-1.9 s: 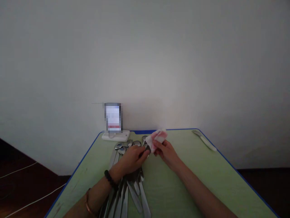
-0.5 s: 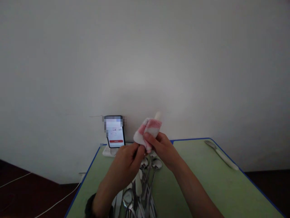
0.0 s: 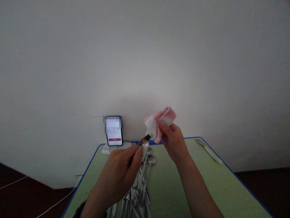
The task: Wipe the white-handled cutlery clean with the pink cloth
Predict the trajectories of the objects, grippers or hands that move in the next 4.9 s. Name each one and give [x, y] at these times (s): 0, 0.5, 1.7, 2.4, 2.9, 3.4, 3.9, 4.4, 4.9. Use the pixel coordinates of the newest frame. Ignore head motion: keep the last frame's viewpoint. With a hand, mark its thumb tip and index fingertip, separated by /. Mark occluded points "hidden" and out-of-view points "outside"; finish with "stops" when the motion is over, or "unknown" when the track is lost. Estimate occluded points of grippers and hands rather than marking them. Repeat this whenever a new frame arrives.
pink and white cloth: [160, 122] [170, 124] [167, 138] [151, 168] [159, 167] [177, 173] [175, 172] [176, 173] [179, 174]
white-handled fork: [150, 134] [152, 138] [147, 153] [144, 156] [147, 155] [151, 159] [152, 159] [151, 161] [155, 165]
left hand: [143, 150]/[136, 165] [135, 148]/[133, 169] [136, 150]/[132, 159] [141, 152]/[133, 163] [140, 154]/[133, 165] [135, 153]/[133, 163] [139, 148]/[140, 153] [141, 167]/[143, 155] [142, 170]/[149, 158]
right hand: [159, 122]/[157, 129] [168, 127]/[167, 130] [163, 143]/[159, 142] [144, 163]/[148, 165] [150, 164]/[153, 164] [165, 174]/[164, 169] [163, 173]/[162, 169] [163, 175]/[162, 170] [168, 176]/[167, 172]

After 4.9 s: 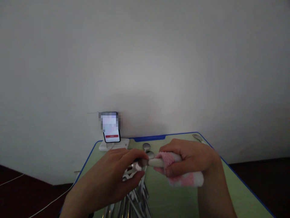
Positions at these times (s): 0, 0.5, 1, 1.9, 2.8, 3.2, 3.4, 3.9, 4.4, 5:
pink and white cloth: [179, 171] [177, 164] [170, 161] [160, 168] [161, 171] [162, 176] [159, 175] [159, 175] [158, 174] [159, 176]
white-handled fork: [153, 162] [157, 158] [154, 155] [152, 168] [151, 170] [151, 170] [150, 169] [151, 170] [151, 173] [151, 174]
left hand: [140, 168]/[147, 156] [150, 168]/[150, 158] [152, 158]/[151, 156] [151, 173]/[150, 163] [150, 173]/[150, 166] [150, 172]/[150, 165] [149, 172]/[149, 164] [150, 173]/[149, 167] [152, 177]/[151, 170] [152, 179]/[151, 174]
right hand: [168, 175]/[166, 169] [166, 166]/[160, 162] [162, 163]/[163, 160] [159, 174]/[156, 163] [157, 176]/[155, 165] [165, 167]/[158, 160] [159, 173]/[153, 164] [155, 175]/[154, 165] [155, 177]/[154, 170] [156, 179]/[152, 170]

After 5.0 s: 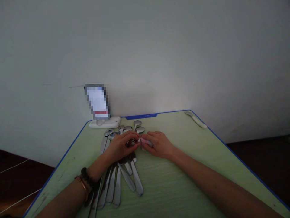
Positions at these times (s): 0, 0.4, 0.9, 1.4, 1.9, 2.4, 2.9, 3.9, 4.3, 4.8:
pink and white cloth: [146, 142] [146, 143] [145, 143] [145, 143] [145, 143] [145, 143] [145, 143] [151, 140] stops
left hand: [138, 143]/[138, 140] [137, 144]/[138, 140] [137, 144]/[139, 138] [138, 144]/[139, 139] [138, 144]/[140, 139] [138, 144]/[140, 138] [138, 144]/[140, 138] [136, 140]/[134, 129] [137, 140]/[136, 134] [135, 137]/[132, 128]
right hand: [142, 144]/[140, 138] [142, 144]/[140, 139] [143, 144]/[140, 140] [142, 143]/[141, 140] [142, 144]/[141, 140] [143, 145]/[141, 140] [142, 145]/[141, 140] [146, 141]/[149, 141] [145, 143]/[147, 141] [144, 141]/[150, 142]

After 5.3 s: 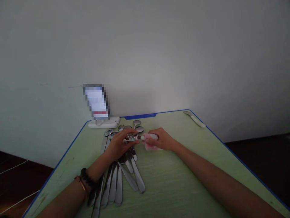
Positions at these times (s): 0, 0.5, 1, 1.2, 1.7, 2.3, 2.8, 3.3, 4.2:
pink and white cloth: [151, 141] [147, 138] [147, 137] [147, 136] [148, 137] [148, 137] [147, 137] [146, 135] [145, 134]
white-handled fork: [141, 138] [137, 134] [137, 133] [137, 133] [136, 135] [136, 135] [137, 134] [136, 136] [135, 138]
left hand: [138, 140]/[136, 133] [133, 134]/[130, 130] [129, 132]/[128, 128] [128, 131]/[128, 128] [135, 137]/[137, 135] [135, 137]/[138, 131] [134, 136]/[133, 133] [134, 138]/[130, 135] [136, 141]/[136, 135]
right hand: [145, 140]/[151, 143] [141, 142]/[144, 137] [141, 143]/[143, 136] [142, 143]/[143, 135] [142, 143]/[143, 136] [142, 143]/[143, 136] [142, 143]/[143, 135] [143, 141]/[142, 132] [146, 140]/[142, 129]

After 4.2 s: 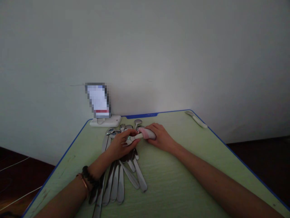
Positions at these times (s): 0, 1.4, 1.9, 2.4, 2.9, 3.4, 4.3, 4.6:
pink and white cloth: [147, 133] [147, 132] [153, 125] [157, 123] [158, 125] [156, 128] [154, 130] [154, 130]
white-handled fork: [137, 137] [134, 139] [127, 136] [124, 132] [129, 131] [132, 129] [144, 154] [146, 150]
left hand: [138, 140]/[137, 134] [137, 140]/[138, 134] [134, 136]/[134, 133] [128, 132]/[133, 134] [131, 134]/[132, 127] [133, 135]/[134, 128] [135, 137]/[137, 140] [141, 149]/[138, 144]
right hand: [147, 139]/[144, 129] [149, 136]/[145, 127] [150, 128]/[154, 117] [161, 116]/[157, 120] [160, 116]/[156, 119] [156, 125]/[153, 122] [155, 121]/[153, 124] [154, 121]/[153, 124]

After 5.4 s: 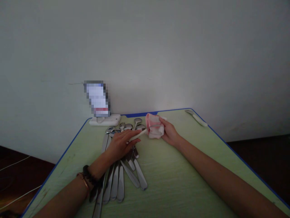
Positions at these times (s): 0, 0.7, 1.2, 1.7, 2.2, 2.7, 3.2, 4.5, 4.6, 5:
pink and white cloth: [155, 126] [155, 131] [154, 130] [152, 132] [153, 133] [154, 127] [155, 127] [156, 135] stops
white-handled fork: [143, 133] [144, 130] [143, 130] [143, 132] [143, 133] [143, 129] [146, 127] [146, 135] stops
left hand: [138, 139]/[141, 131] [138, 136]/[138, 134] [138, 134]/[137, 137] [139, 137]/[135, 141] [140, 138]/[135, 142] [137, 137]/[138, 136] [138, 136]/[136, 138] [138, 141]/[133, 146] stops
right hand: [158, 118]/[156, 116] [163, 114]/[149, 120] [159, 120]/[152, 119] [151, 128]/[150, 125] [153, 131]/[149, 125] [155, 122]/[152, 122] [162, 114]/[152, 119] [155, 121]/[150, 125] [154, 121]/[150, 124] [154, 120]/[149, 122]

